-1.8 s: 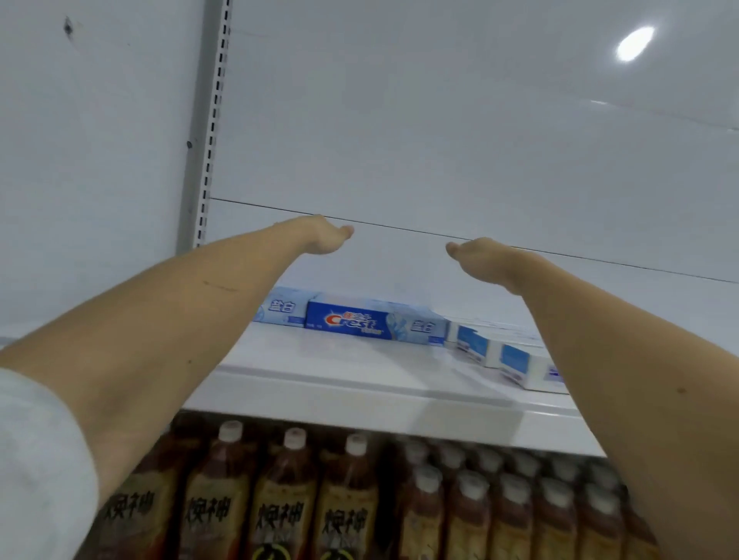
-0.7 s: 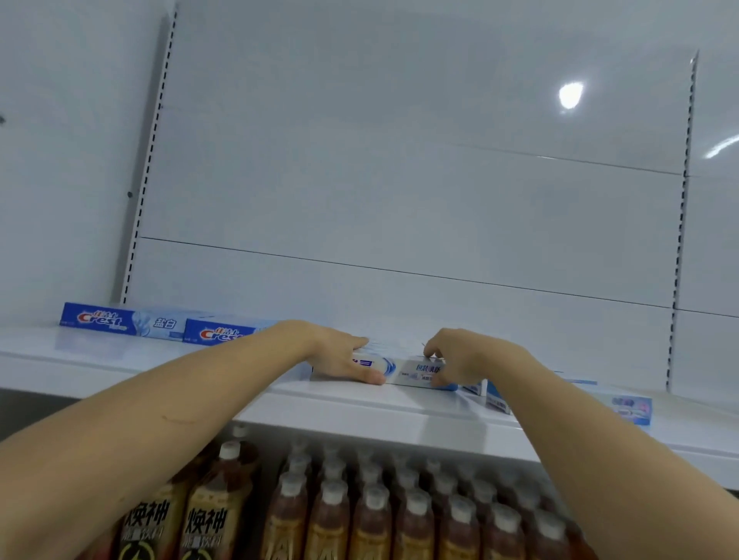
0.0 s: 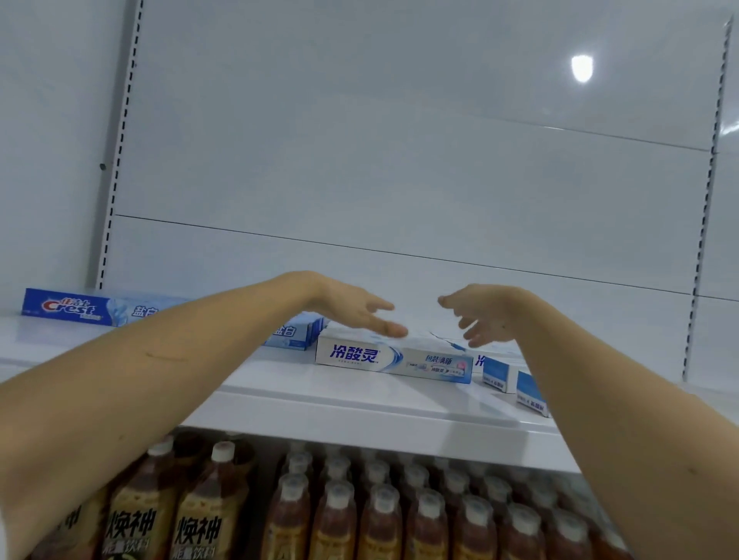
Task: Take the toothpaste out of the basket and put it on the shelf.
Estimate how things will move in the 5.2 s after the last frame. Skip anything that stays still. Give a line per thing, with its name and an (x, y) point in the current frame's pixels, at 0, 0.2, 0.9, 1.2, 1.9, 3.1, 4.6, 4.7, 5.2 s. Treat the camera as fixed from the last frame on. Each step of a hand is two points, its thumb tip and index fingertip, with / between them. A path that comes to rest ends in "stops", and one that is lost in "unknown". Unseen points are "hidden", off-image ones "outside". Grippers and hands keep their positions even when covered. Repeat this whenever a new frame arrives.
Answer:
white and blue Lengsuanling toothpaste box: (535, 394) (535, 394) (535, 394) (535, 394) (535, 394) (568, 385) (520, 377) (516, 379) (513, 383)
left hand: (404, 332)/(392, 304) (399, 367)/(392, 329) (397, 369)/(390, 330) (393, 367)/(384, 327) (445, 343)/(411, 309) (539, 389)/(508, 351) (513, 316)/(453, 323) (505, 329)/(449, 331) (492, 339)/(435, 339)
right hand: (439, 301)/(455, 311) (428, 318)/(438, 329) (437, 328)/(444, 338) (436, 329)/(442, 338) (476, 269)/(473, 285) (606, 397)/(606, 359) (544, 330)/(547, 349) (540, 331)/(547, 347) (528, 331)/(532, 353)

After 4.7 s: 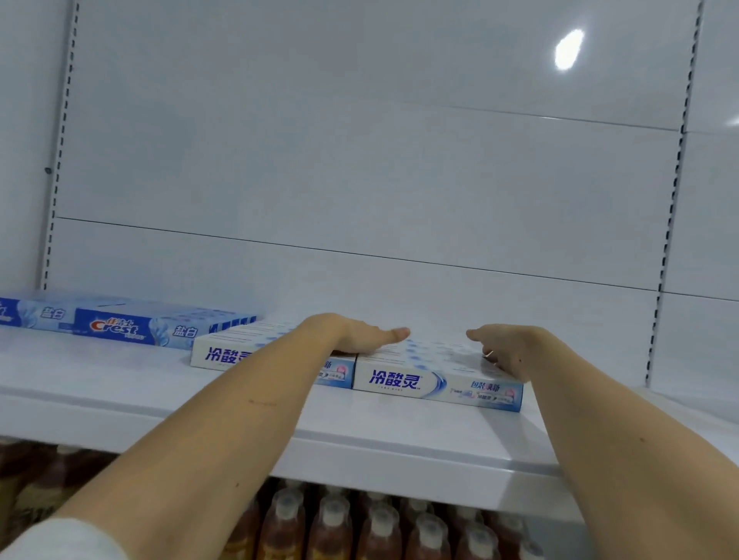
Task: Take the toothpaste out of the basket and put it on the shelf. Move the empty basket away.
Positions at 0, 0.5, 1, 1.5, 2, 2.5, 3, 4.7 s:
white and blue Lengsuanling toothpaste box: (273, 360) (273, 360) (276, 362) (270, 365) (269, 364) (278, 380) (250, 424) hidden
white and blue Lengsuanling toothpaste box: (439, 382) (438, 381) (433, 382) (428, 390) (432, 408) (465, 434) outside hidden
left hand: (411, 331)/(374, 331) (404, 341)/(362, 339) (251, 315)/(235, 320) (249, 316)/(234, 323) (244, 323)/(220, 326) (292, 314)/(268, 322) (402, 383)/(358, 373) unknown
right hand: (469, 331)/(483, 348) (461, 331)/(467, 354) (472, 331)/(479, 331) (488, 350)/(492, 365) (493, 367)/(494, 376) (480, 347)/(483, 355) (462, 421)/(467, 423) unknown

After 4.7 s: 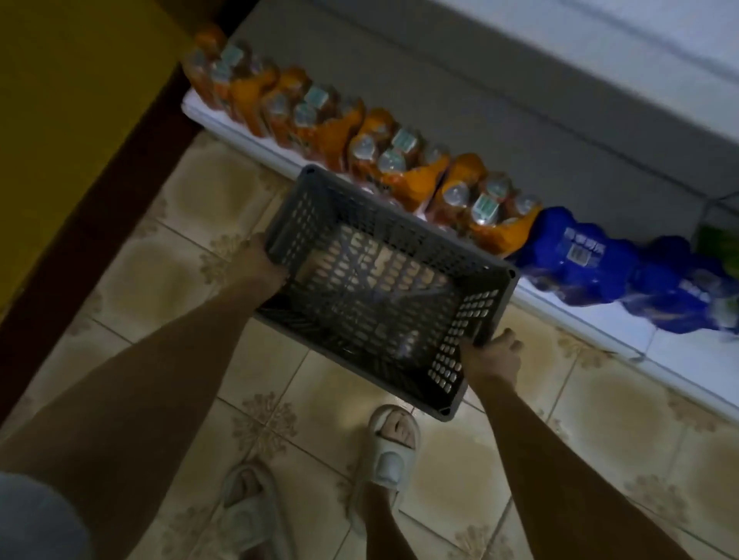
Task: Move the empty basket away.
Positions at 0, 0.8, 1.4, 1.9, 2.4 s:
dark gray plastic basket: (379, 293) (264, 364) outside outside outside
left hand: (288, 263)/(269, 243) (70, 402)/(66, 389) outside outside outside
right hand: (463, 337)/(500, 334) (421, 340)/(429, 325) outside outside outside

